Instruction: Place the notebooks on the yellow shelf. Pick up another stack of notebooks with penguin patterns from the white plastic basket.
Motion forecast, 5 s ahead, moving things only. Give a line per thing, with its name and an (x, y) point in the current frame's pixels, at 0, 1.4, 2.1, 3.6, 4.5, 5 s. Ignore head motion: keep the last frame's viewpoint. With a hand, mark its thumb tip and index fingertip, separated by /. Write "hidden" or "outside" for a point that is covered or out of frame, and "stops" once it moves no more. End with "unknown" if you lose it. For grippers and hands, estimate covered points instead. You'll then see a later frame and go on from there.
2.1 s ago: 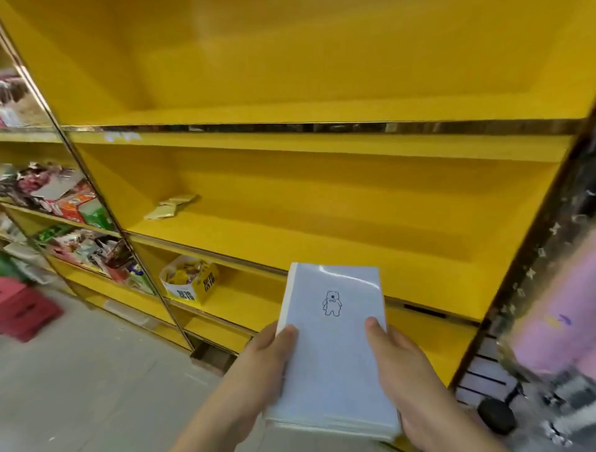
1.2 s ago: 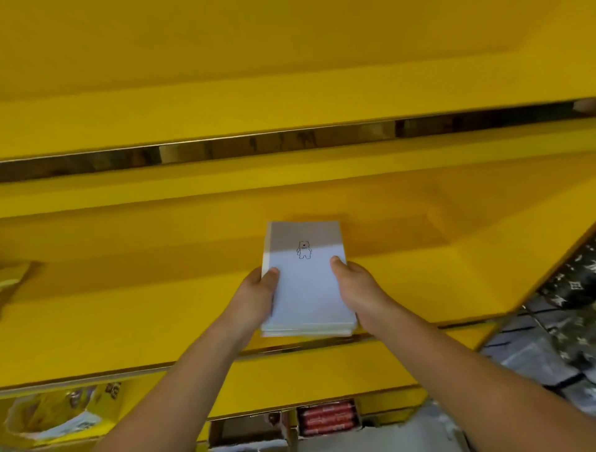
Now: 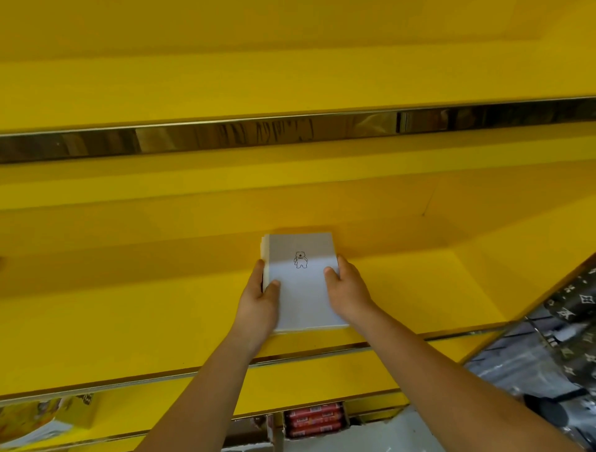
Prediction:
left hand: (276, 282)/(273, 260) outside outside outside outside outside
right hand: (326, 268)/(329, 263) outside outside outside outside outside

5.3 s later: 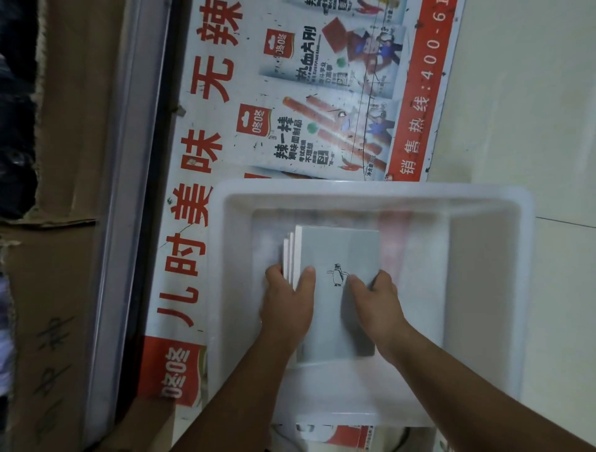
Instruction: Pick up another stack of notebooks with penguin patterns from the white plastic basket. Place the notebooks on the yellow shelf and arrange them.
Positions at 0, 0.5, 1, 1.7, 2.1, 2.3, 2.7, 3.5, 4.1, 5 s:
stack of grey-green penguin-pattern notebooks: (333, 293) (375, 288) hidden hidden hidden hidden hidden hidden hidden hidden
left hand: (313, 265)/(293, 270) (319, 236)/(320, 221) unknown
right hand: (348, 274)/(356, 277) (432, 272)/(430, 230) unknown

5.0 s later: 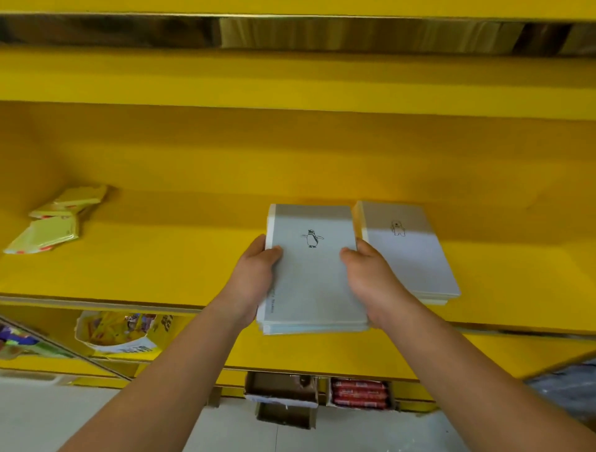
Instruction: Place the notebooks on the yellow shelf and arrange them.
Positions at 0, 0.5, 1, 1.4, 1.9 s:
stack of grey-green penguin-pattern notebooks: (312, 267) (307, 239) stops
left hand: (278, 252)/(291, 242) (282, 224)/(288, 214) (282, 228)/(273, 201) (282, 244)/(276, 215) (291, 289)/(283, 228)
right hand: (345, 250)/(343, 238) (335, 230)/(327, 217) (327, 230)/(335, 209) (315, 235)/(339, 215) (293, 282)/(324, 239)

